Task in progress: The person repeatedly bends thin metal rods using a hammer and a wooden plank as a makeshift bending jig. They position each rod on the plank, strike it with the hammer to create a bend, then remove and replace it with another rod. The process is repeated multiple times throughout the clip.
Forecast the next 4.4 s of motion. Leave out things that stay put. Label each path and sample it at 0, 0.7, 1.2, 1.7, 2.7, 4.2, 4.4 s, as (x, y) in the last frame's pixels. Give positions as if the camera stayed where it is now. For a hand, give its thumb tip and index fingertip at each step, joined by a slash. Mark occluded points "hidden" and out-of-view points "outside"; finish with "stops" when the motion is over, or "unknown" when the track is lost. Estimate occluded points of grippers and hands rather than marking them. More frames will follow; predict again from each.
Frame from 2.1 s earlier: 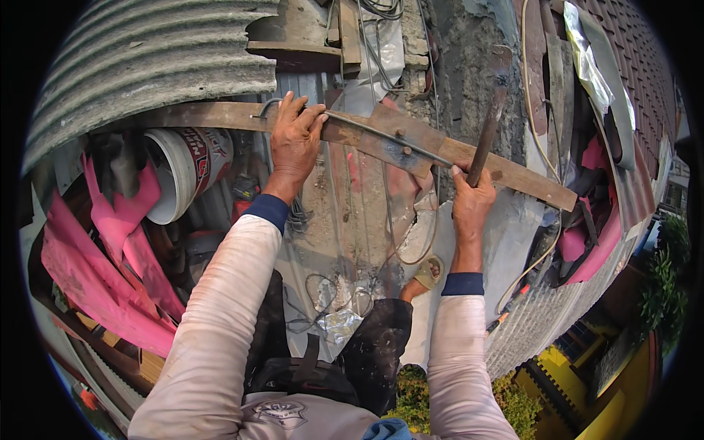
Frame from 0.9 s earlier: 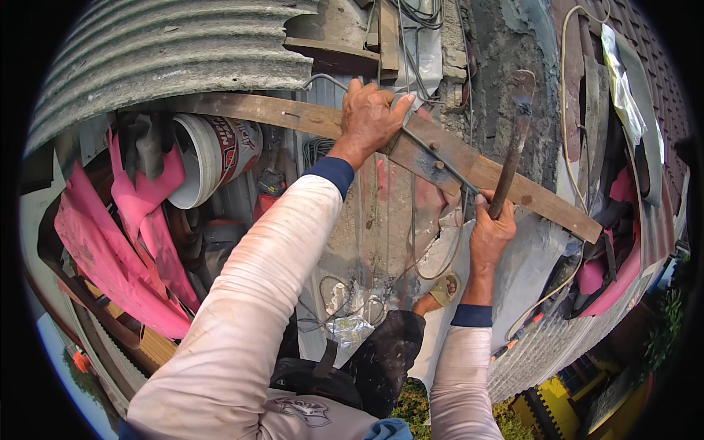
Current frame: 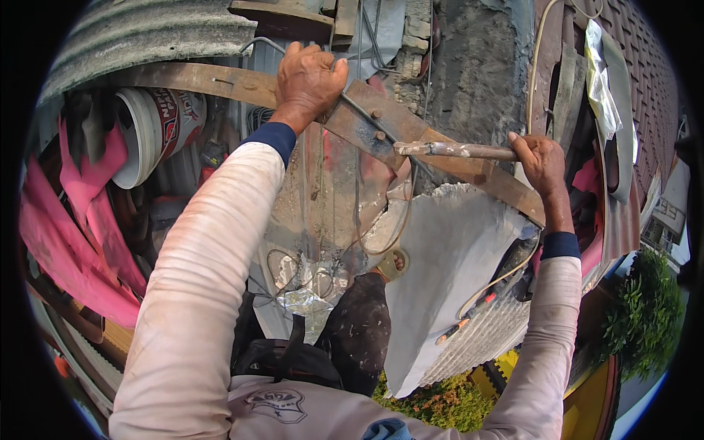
rusty metal bending bar: (462, 151) (448, 127) (452, 128) (451, 132) (413, 199) (406, 201) (464, 172)
left hand: (343, 61)/(327, 72) (341, 61)/(322, 74) (333, 60)/(315, 73) (333, 60)/(311, 75) (328, 53)/(312, 65) (336, 55)/(322, 62) (340, 61)/(328, 67)
right hand: (512, 135)/(520, 151) (488, 88)/(503, 97) (483, 132)/(516, 111) (479, 135)/(517, 122) (426, 220)/(455, 249) (415, 248)/(433, 279) (442, 228)/(458, 257)

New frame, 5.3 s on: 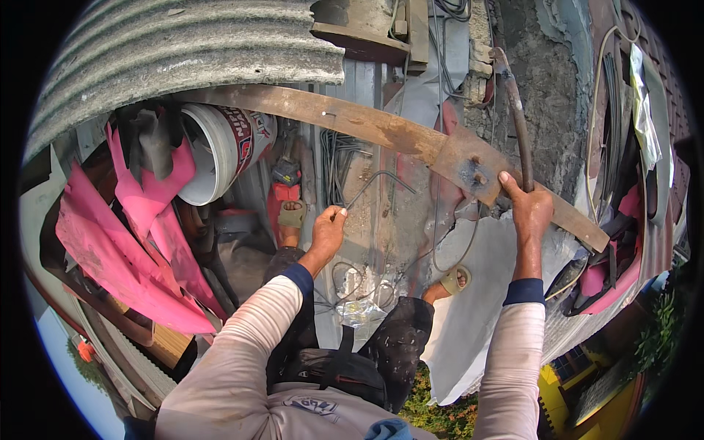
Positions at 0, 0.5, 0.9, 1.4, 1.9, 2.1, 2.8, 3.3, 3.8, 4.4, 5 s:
rusty metal bending bar: (518, 119) (544, 123) (539, 131) (522, 129) (504, 141) (493, 122) (496, 133) (505, 117) (509, 112) (509, 110) (514, 113)
thin bent steel rod: (354, 200) (332, 176) hidden hidden hidden hidden hidden hidden hidden hidden hidden
left hand: (345, 210)/(345, 213) (329, 175)/(327, 178) (289, 207)/(292, 210) (248, 229)/(252, 230) (251, 252)/(256, 248) (238, 306)/(242, 301) (234, 312)/(236, 307) (259, 339)/(261, 336) (298, 333)/(301, 327) (334, 359)/(338, 355) (326, 354)/(329, 350)
right hand: (502, 176)/(517, 189) (520, 182)/(531, 191) (514, 180)/(523, 192) (498, 179)/(515, 192) (482, 165)/(493, 177) (477, 165)/(487, 173) (478, 164)/(491, 171) (488, 163)/(501, 173) (496, 144)/(503, 165) (492, 152)/(510, 170) (500, 149)/(510, 171)

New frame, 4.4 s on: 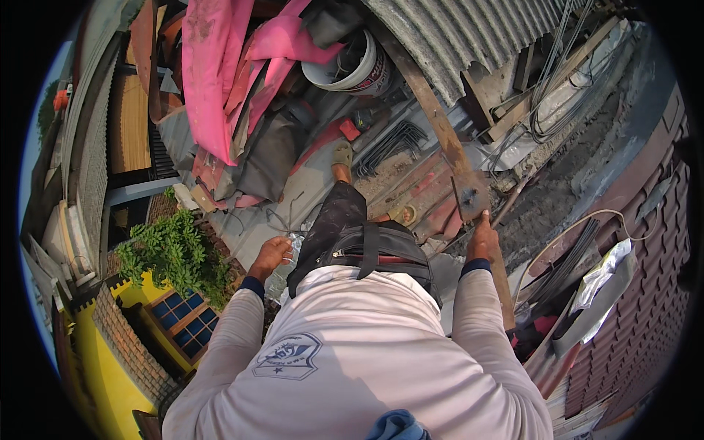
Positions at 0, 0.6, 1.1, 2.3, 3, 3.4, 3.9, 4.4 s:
rusty metal bending bar: (513, 198) (513, 199) (518, 197) (423, 329) (465, 330) (462, 331) (454, 327) (454, 327)
left hand: (289, 242)/(291, 243) (288, 234)/(289, 236) (287, 192)/(287, 195) (363, 103)/(363, 101) (314, 105)/(312, 106) (320, 109)/(317, 109) (333, 116)/(329, 119) (313, 135)/(312, 132)
right hand: (485, 209)/(486, 232) (491, 209)/(486, 231) (498, 214)/(487, 229) (399, 305)/(387, 299) (452, 308)/(450, 303) (453, 310)/(444, 304) (450, 319)/(442, 323) (526, 293)/(529, 291)

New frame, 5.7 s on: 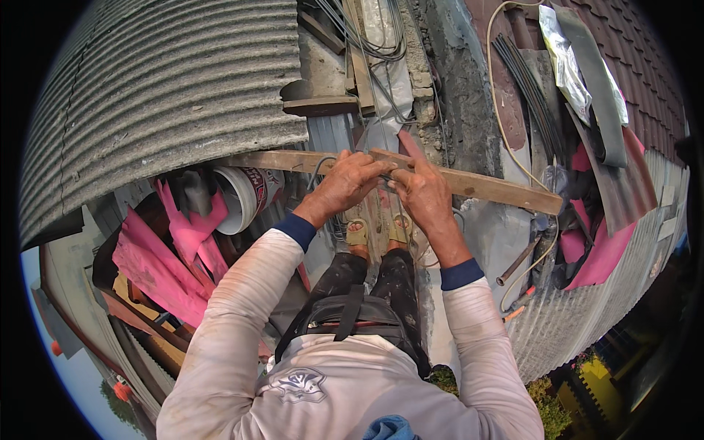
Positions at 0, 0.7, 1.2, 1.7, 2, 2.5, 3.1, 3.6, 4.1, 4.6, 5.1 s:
rusty metal bending bar: (519, 260) (519, 260) (519, 260) (519, 260) (519, 260) (519, 260) (522, 264) (505, 236) (448, 205) (454, 180) (450, 191)
thin bent steel rod: (359, 164) (349, 163) (347, 169) (344, 164) stops
left hand: (376, 181)/(390, 165) (332, 164)/(339, 159) (331, 172)/(335, 166) (339, 166)/(343, 150) (379, 190)/(393, 149) (374, 184)/(392, 147) (379, 185)/(392, 148) stops
right hand: (403, 179)/(405, 168) (412, 187)/(412, 183) (407, 185)/(407, 181) (406, 184)/(409, 182) (404, 183)/(407, 182) (453, 206)/(456, 205) (516, 266)/(509, 274) (491, 268)/(492, 282) (474, 216)/(495, 219) (490, 182)/(492, 168) (486, 198)/(490, 185)

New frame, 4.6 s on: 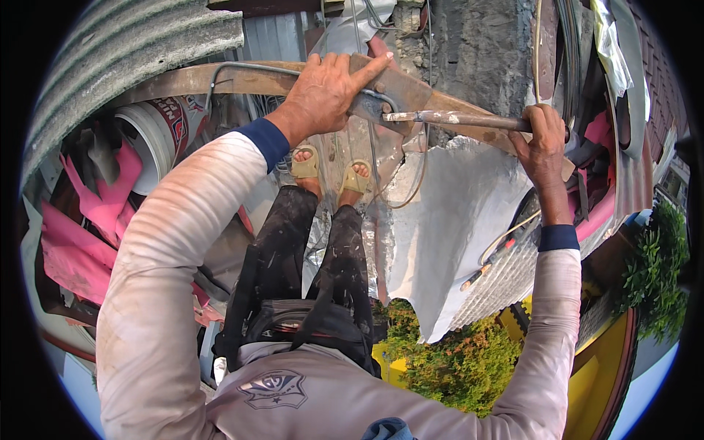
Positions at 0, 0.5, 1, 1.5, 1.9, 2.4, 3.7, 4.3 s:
rusty metal bending bar: (468, 119) (455, 131) (453, 136) (443, 138) (442, 141) (446, 135) (437, 146) (445, 137)
thin bent steel rod: (301, 74) (304, 75) (300, 71) (298, 67) (309, 59) (328, 64) (343, 70) (329, 58)
left hand: (353, 104)/(390, 56) (353, 104)/(389, 54) (357, 104)/(389, 53) (354, 50)/(341, 40) (370, 40)/(349, 48) (365, 40)/(353, 48) (361, 38)/(344, 45) (368, 44)/(346, 49)
right hand: (514, 132)/(526, 118) (500, 147)/(513, 135) (494, 160)/(515, 168) (481, 163)/(505, 171) (478, 170)/(500, 181) (484, 168)/(507, 180) (470, 175)/(493, 189) (485, 169)/(507, 183)

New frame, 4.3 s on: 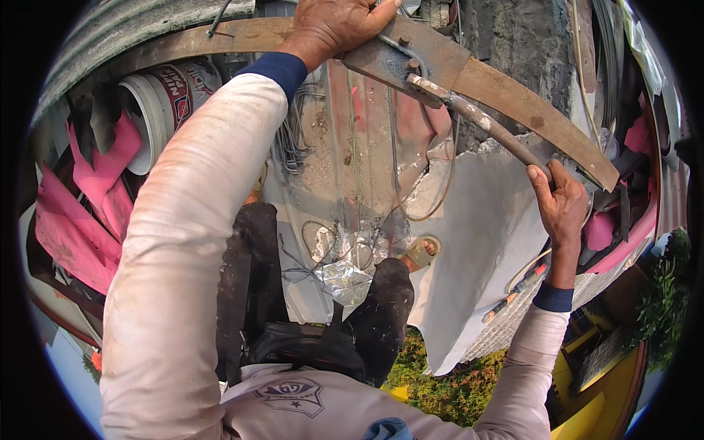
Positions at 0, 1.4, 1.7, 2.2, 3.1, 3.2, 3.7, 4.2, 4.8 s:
rusty metal bending bar: (484, 121) (469, 131) (473, 125) (452, 141) (505, 20) (502, 19) (522, 28) (537, 38) (497, 25)
thin bent steel rod: (347, 22) (336, 17) (337, 15) (337, 12) outside (297, 23) (307, 153) (295, 118) hidden
left hand: (392, 6)/(366, 16) outside/(366, 7) outside/(365, 2) outside outside/(364, 13) (411, 7)/(354, 34) (337, 173)/(316, 166) (310, 138)/(306, 130) (372, 81)/(415, 15)
right hand: (529, 167)/(553, 187) (504, 178)/(528, 203) (507, 173)/(532, 197) (474, 190)/(494, 222) (482, 83)/(512, 100) (482, 84)/(512, 101) (502, 89)/(522, 108) (513, 94)/(532, 113) (481, 89)/(510, 107)

